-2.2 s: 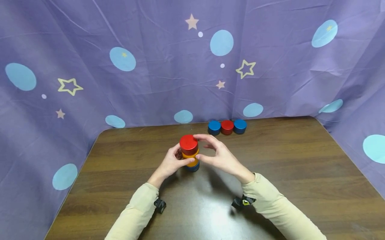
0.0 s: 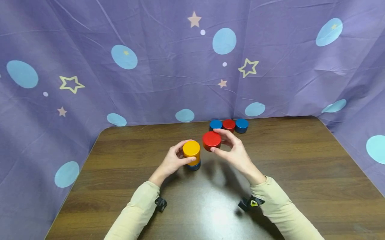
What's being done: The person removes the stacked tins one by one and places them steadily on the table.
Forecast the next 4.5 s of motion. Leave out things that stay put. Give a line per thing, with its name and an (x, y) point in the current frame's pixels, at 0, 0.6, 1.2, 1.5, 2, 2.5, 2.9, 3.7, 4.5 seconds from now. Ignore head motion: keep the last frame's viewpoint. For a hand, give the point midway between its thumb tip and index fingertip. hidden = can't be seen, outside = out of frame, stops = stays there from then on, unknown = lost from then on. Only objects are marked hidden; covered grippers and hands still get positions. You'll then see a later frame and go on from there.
red round tin: (212, 141) (222, 139) (233, 139) (238, 139) (243, 137) (249, 134) (254, 132) (256, 125) (255, 126)
right hand: (208, 139) (219, 138) (229, 137) (234, 137) (239, 135) (245, 132) (251, 130) (253, 124) (252, 124)

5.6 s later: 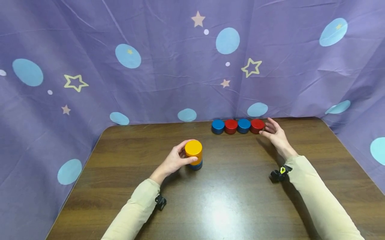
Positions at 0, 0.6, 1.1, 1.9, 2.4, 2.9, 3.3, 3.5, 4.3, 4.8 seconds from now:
right hand: (261, 125) (260, 126) (248, 129) (225, 138) (212, 144) (201, 146) (195, 147) (192, 146) stops

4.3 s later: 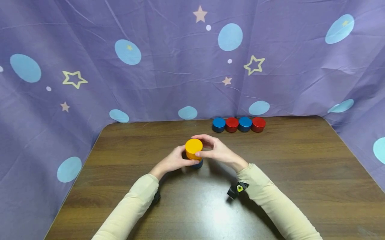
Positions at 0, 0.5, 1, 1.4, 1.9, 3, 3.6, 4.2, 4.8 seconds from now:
orange round tin: (194, 148) (195, 149) (202, 149) (206, 148) (213, 148) (235, 145) (250, 140) (264, 135) (271, 132)
right hand: (190, 146) (191, 147) (196, 147) (202, 146) (209, 145) (231, 144) (246, 138) (258, 132) (266, 130)

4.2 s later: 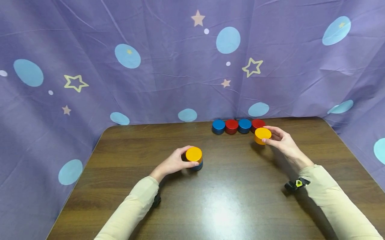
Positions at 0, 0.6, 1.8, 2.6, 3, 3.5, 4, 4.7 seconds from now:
orange round tin: (263, 136) (270, 133) (272, 126) stops
right hand: (258, 134) (266, 131) (269, 124) (272, 123) (279, 125) (270, 128) (252, 136) (224, 152)

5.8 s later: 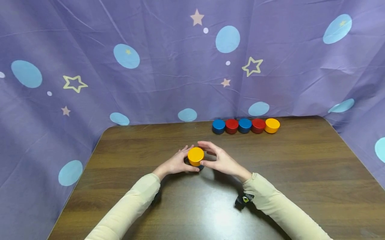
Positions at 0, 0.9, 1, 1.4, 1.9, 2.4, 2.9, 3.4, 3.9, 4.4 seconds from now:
orange round tin: (196, 157) (204, 155) (206, 155) (213, 153) (225, 152) (240, 147) (257, 140) (266, 138) (280, 136) (288, 132)
right hand: (195, 153) (201, 153) (203, 153) (210, 151) (222, 149) (237, 144) (254, 138) (264, 136) (277, 134) (285, 130)

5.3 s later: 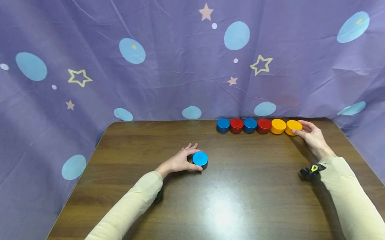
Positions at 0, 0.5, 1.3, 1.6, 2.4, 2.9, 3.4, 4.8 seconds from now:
blue round tin: (200, 161) (200, 161) (200, 161) (200, 160) (200, 156) (198, 150) (199, 143) (209, 127)
right hand: (291, 126) (289, 124) (294, 123) (294, 124) (292, 127) (283, 134) (274, 139) (260, 146)

